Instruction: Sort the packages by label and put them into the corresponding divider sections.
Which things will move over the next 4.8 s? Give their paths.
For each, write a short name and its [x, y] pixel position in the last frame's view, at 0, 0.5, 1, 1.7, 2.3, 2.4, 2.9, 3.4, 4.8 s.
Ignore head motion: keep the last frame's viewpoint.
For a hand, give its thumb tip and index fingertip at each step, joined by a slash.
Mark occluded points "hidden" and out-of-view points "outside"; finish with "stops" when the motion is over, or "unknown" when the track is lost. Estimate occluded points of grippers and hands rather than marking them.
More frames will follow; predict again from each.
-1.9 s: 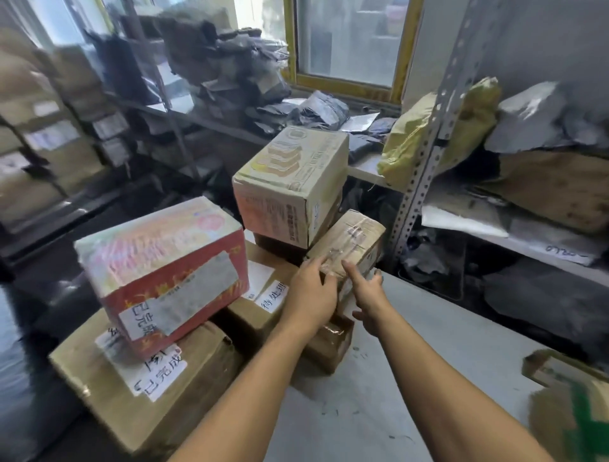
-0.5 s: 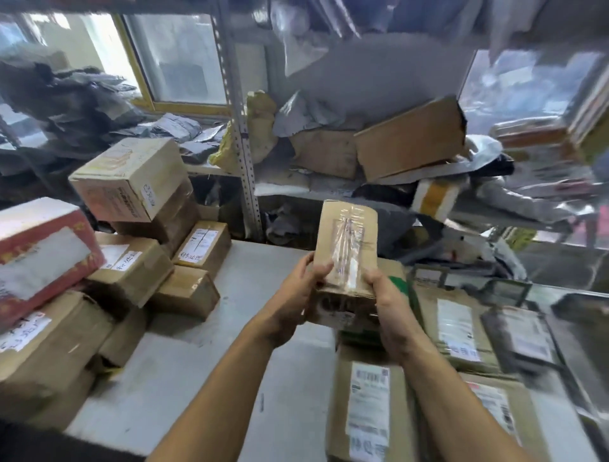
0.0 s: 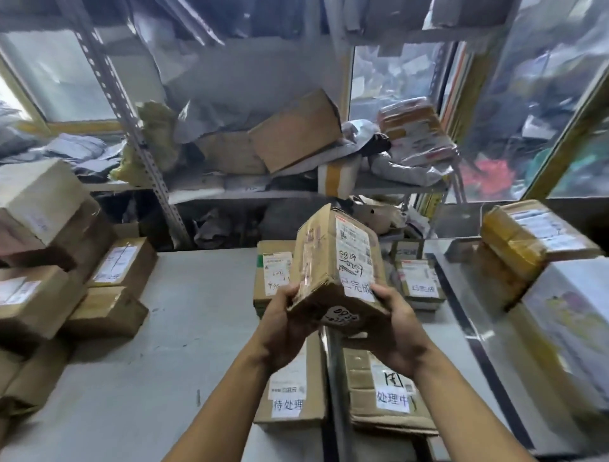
small taped brown box marked 0257: [338, 269] [391, 329] [463, 342] [459, 332] stops
left hand: [303, 286]/[324, 287] [369, 339]/[375, 323] [445, 358]/[442, 335] [448, 342]/[444, 334] [444, 344]/[439, 337] [446, 342]/[437, 329] [388, 280]/[383, 265] [185, 283]/[182, 274] outside
right hand: [368, 285]/[344, 288] [411, 350]/[404, 327] [497, 365]/[480, 347] [478, 350]/[467, 342] [473, 347]/[468, 330] [476, 344]/[474, 327] [412, 273]/[410, 249] [205, 278]/[209, 256] outside

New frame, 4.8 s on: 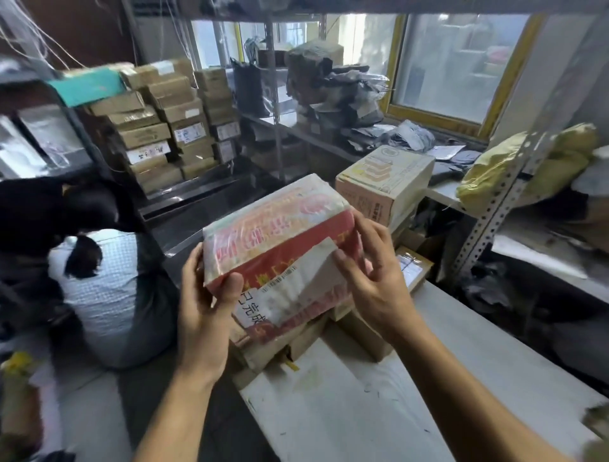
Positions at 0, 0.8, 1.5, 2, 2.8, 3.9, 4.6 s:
red and pink box: [281, 257] outside hidden hidden hidden hidden hidden

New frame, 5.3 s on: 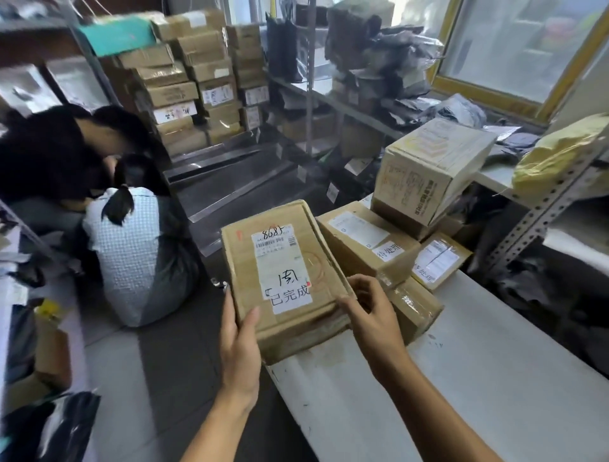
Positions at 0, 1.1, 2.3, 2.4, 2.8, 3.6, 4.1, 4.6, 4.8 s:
large brown box marked 8685: [285, 278] outside hidden hidden hidden hidden hidden hidden hidden

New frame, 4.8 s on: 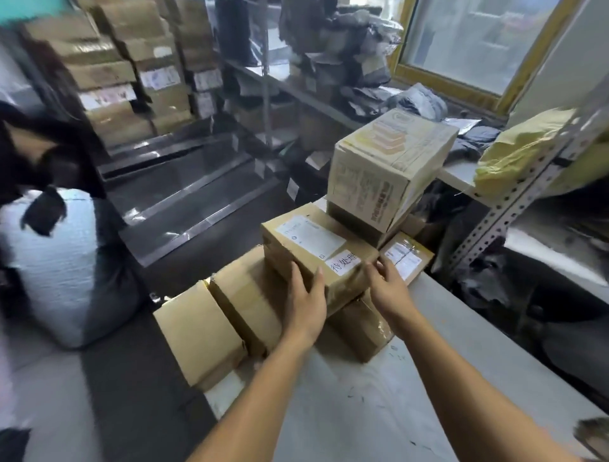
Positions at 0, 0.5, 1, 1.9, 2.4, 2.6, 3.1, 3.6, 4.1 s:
brown box with white label and 待处理 sticker: [319, 255] [318, 301] outside hidden hidden hidden hidden hidden hidden
left hand: [318, 265]/[292, 258] [304, 341]/[287, 297] outside unknown
right hand: [364, 259]/[374, 251] [387, 314]/[373, 316] outside unknown

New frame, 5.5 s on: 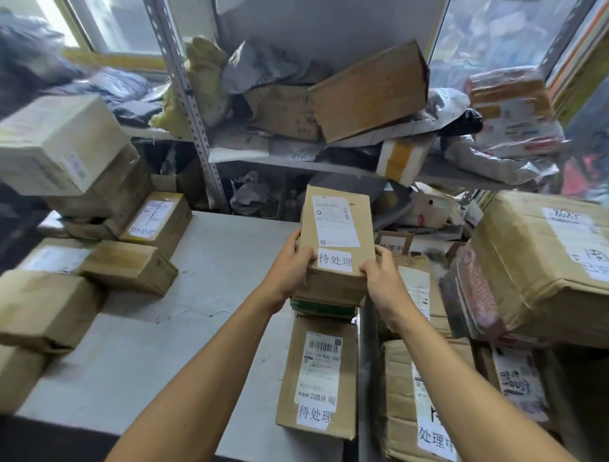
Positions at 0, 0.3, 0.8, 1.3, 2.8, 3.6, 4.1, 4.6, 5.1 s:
cream printed toast carton: [59, 145] [59, 145] [59, 145] [39, 143] [175, 283] [251, 257] [558, 273] outside outside
left hand: [311, 250]/[308, 227] [309, 243]/[290, 224] [135, 215]/[133, 205] outside [202, 312]/[148, 280] [195, 279]/[230, 262] [489, 281]/[511, 283] outside outside
right hand: [361, 259]/[367, 245] [367, 241]/[376, 218] [174, 213]/[183, 190] [59, 133]/[94, 141] [176, 331]/[227, 283] [279, 297]/[293, 253] outside/[574, 249] outside outside

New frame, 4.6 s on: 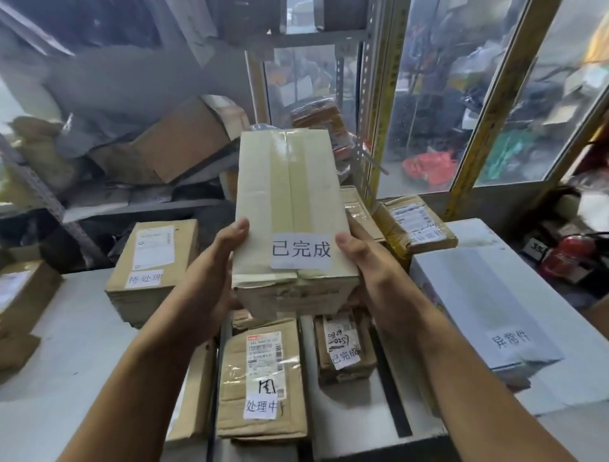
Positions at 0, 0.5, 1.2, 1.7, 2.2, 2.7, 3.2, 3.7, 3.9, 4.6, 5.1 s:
cream printed toast carton: [290, 219] [336, 178] [338, 190] [365, 181] stops
small creased brown box with 已完成 label: [17, 352] [17, 352] [17, 352] [17, 352] [17, 352] [17, 352] [13, 349] [65, 332] [61, 330] [76, 330] [122, 336]
left hand: [247, 225]/[273, 226] [302, 146]/[324, 178] [311, 151]/[291, 144] [100, 194]/[105, 173] outside outside outside outside outside outside outside
right hand: [334, 234]/[326, 204] [364, 148]/[342, 173] [360, 146]/[366, 128] [116, 211]/[130, 172] outside outside outside [3, 324]/[3, 330] [7, 320]/[2, 340] outside [35, 356]/[55, 337]

